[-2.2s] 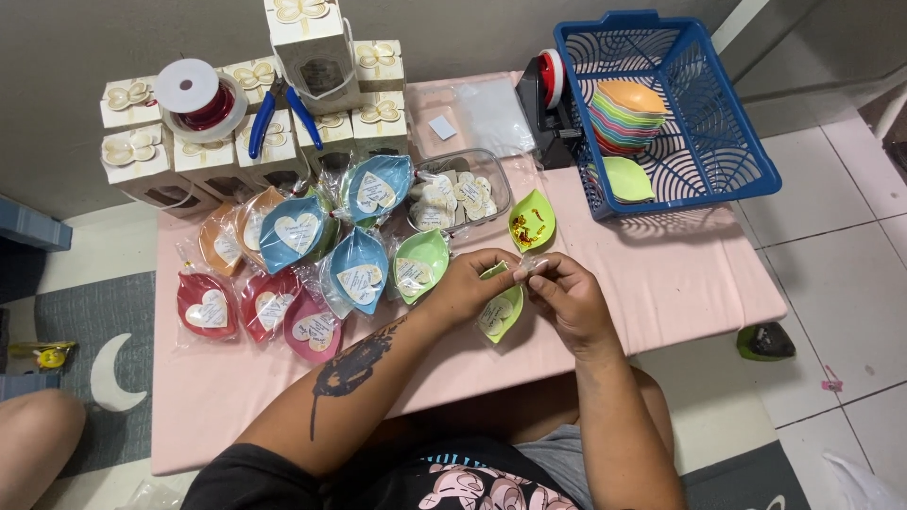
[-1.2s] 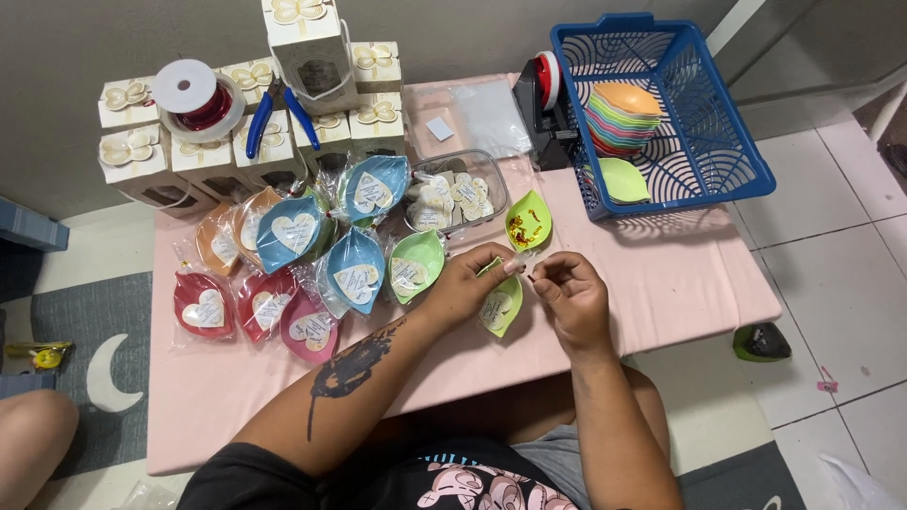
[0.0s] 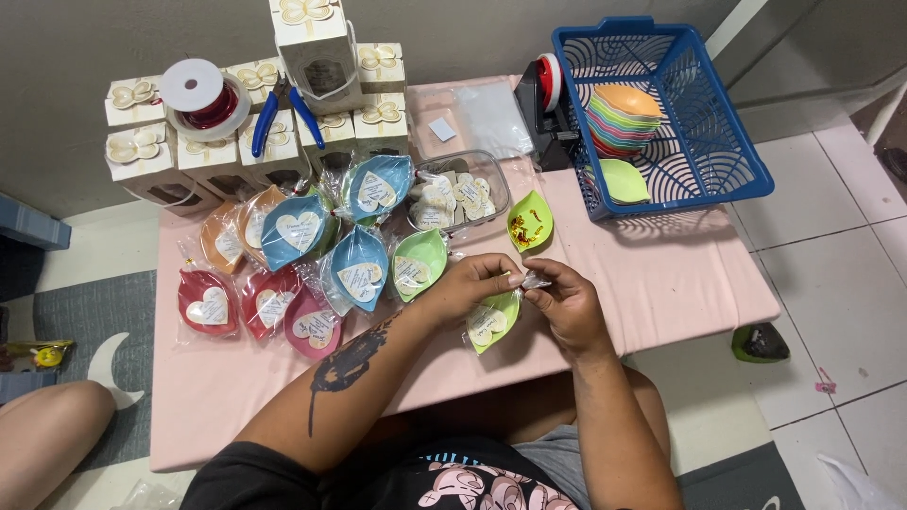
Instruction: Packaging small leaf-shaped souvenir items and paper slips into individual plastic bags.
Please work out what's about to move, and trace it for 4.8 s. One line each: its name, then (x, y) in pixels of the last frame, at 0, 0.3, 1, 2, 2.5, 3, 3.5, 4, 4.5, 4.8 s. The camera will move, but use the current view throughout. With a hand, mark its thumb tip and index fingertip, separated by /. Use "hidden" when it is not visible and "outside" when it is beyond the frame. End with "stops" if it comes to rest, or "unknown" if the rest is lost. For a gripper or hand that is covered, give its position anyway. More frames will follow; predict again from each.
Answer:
bagged green leaf dish with heart tag: (493, 316) (490, 317) (505, 300) (508, 289) (511, 292) (521, 296) (519, 294) (513, 302) stops
right hand: (524, 292)/(527, 261) (520, 294)/(520, 272) (529, 276)/(533, 272) (535, 275)/(540, 272) (536, 271)/(541, 271) (539, 268)/(544, 266) (537, 270)/(541, 267) (538, 269)/(540, 268) (532, 275)/(538, 275) (528, 276)/(532, 276)

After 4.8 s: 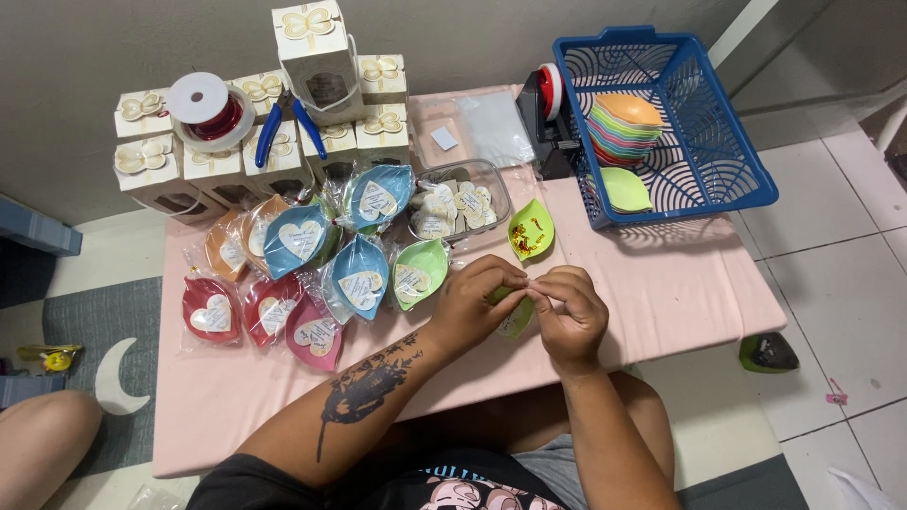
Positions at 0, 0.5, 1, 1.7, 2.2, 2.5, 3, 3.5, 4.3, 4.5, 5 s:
left hand: (527, 290)/(524, 286) (522, 286)/(522, 281) (521, 285)/(522, 279) (522, 282)/(522, 284) (515, 275)/(514, 272) (514, 275)/(512, 276) (512, 272)/(510, 273) (509, 271)/(508, 272) (516, 277)/(514, 278) (524, 291)/(521, 289) (525, 284)/(523, 290)
right hand: (526, 286)/(531, 286) (542, 285)/(543, 271) (533, 282)/(534, 281) (535, 278)/(533, 286) (537, 283)/(540, 284) (518, 288)/(521, 276) (519, 290)/(518, 274) (514, 301)/(517, 272) (521, 301)/(522, 278) (524, 300)/(528, 285) (521, 295)/(535, 279)

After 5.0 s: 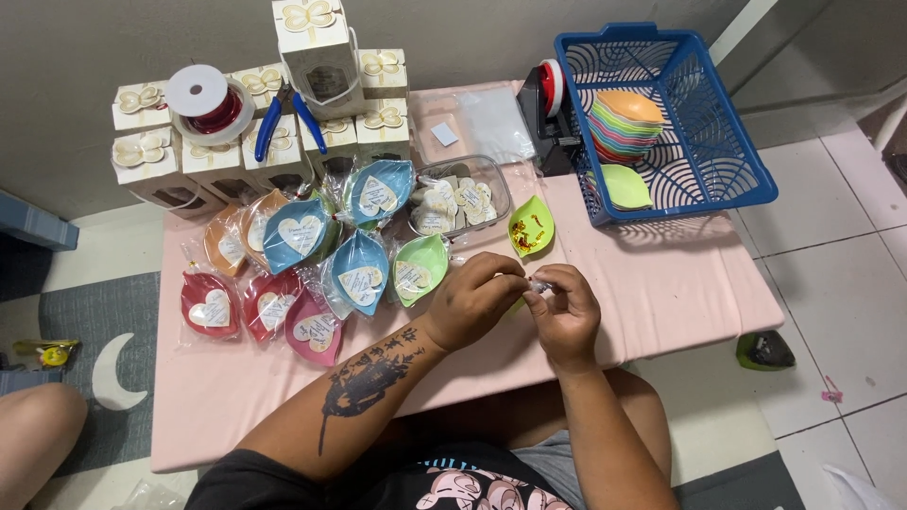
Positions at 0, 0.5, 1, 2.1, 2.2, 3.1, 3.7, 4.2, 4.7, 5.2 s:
bagged green leaf dish with heart tag: (517, 303) (524, 307) (522, 317) (515, 333) (516, 331) (515, 339) (506, 289) (480, 267) stops
left hand: (526, 280)/(524, 285) (530, 284)/(538, 277) (526, 287)/(526, 288) (533, 291)/(530, 287) (533, 300)/(528, 288) (530, 303)/(523, 301) (515, 288)/(512, 255) (523, 370)/(528, 374) (532, 345)/(541, 340) (522, 328)/(534, 320)
right hand: (522, 290)/(536, 275) (543, 280)/(543, 282) (541, 281)/(545, 284) (543, 278)/(546, 290) (540, 278)/(545, 291) (533, 280)/(537, 293) (527, 279)/(535, 258) (572, 268)/(568, 260) (634, 229)/(629, 221) (532, 181)/(528, 163)

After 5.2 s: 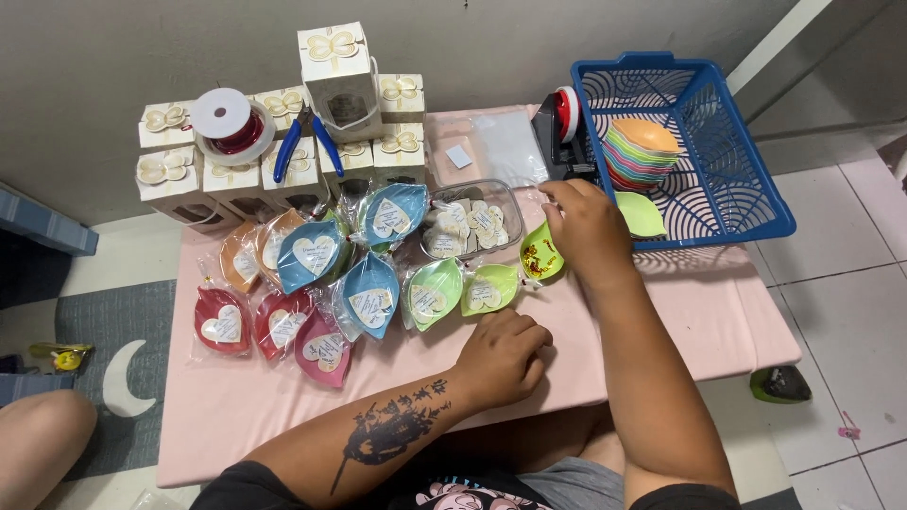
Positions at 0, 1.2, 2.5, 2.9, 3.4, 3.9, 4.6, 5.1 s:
light green leaf dish: (639, 215) (636, 216) (583, 303) (561, 321) (558, 318) (558, 317) (560, 317) (556, 329)
clear plastic bag: hidden hidden hidden hidden hidden (505, 144) (512, 148) (560, 277)
left hand: (533, 355)/(544, 347) (535, 353)/(545, 349) (538, 343)/(549, 335) (540, 353)/(550, 333) (535, 345)/(540, 334) (536, 340)/(538, 336) (536, 341)/(537, 333) (531, 318)/(543, 299)
right hand: (546, 206)/(543, 189) (651, 220)/(657, 213) (597, 278)/(587, 272) (559, 239)/(553, 228) (526, 187)/(523, 183) (521, 183)/(524, 184) (534, 201)/(536, 202) (591, 283)/(593, 292)

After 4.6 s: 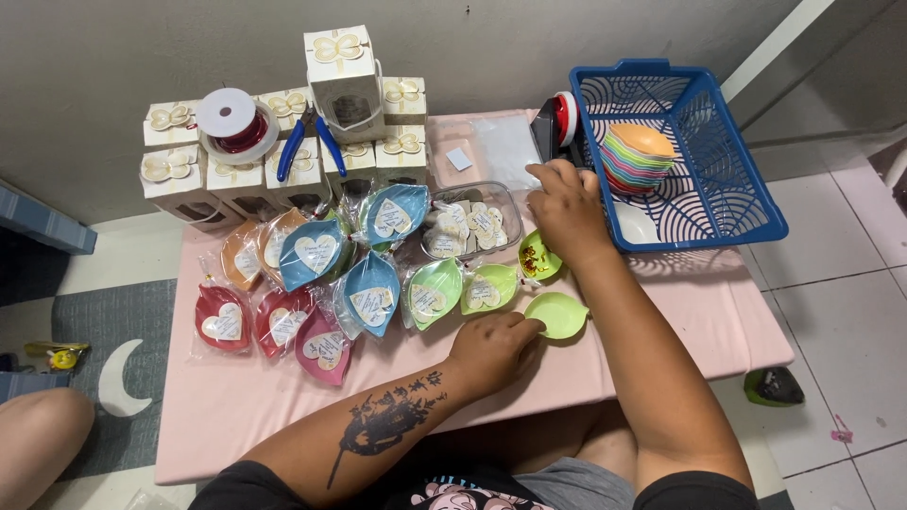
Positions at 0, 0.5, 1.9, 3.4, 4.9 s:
clear plastic bag: (510, 152) (557, 277) (529, 303) (532, 299) (534, 281)
left hand: (533, 341)/(534, 333) (529, 317)/(540, 299) (537, 322)/(530, 311) (525, 313)/(525, 311) (532, 326)/(527, 331)
right hand: (531, 204)/(533, 204) (587, 283)/(589, 292) (536, 318)/(540, 301) (547, 324)/(547, 296) (511, 351)/(547, 280)

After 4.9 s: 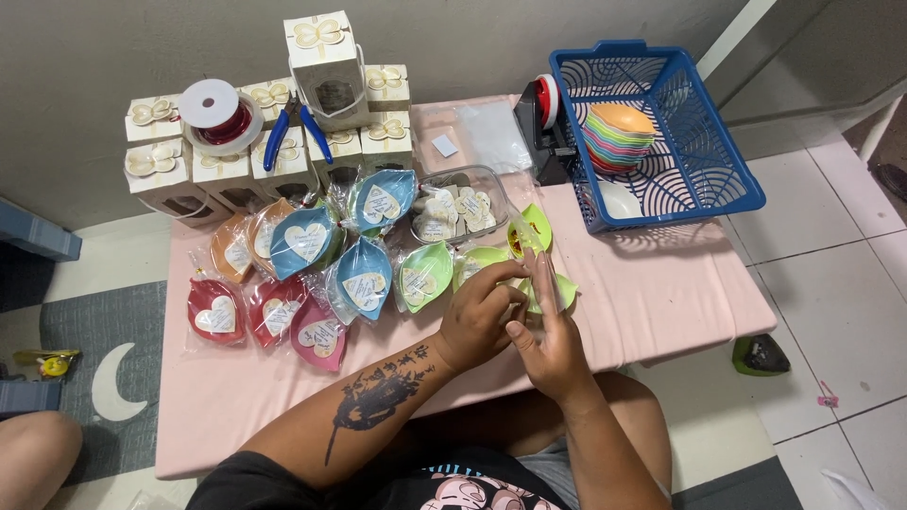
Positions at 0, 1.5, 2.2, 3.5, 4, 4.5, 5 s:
clear plastic bag: (524, 255) (513, 285) (519, 302) (512, 290) (522, 302) (524, 295) (522, 293)
left hand: (524, 300)/(520, 305) (488, 253)/(507, 234) (495, 263)/(520, 246) (502, 279)/(523, 239) (519, 302)/(529, 246) (498, 264)/(513, 256) (497, 259)/(498, 258)
right hand: (504, 324)/(537, 253) (525, 321)/(534, 298) (521, 331)/(512, 326) (484, 350)/(502, 289) (486, 349)/(515, 285) (496, 334)/(500, 289) (495, 335)/(494, 293)

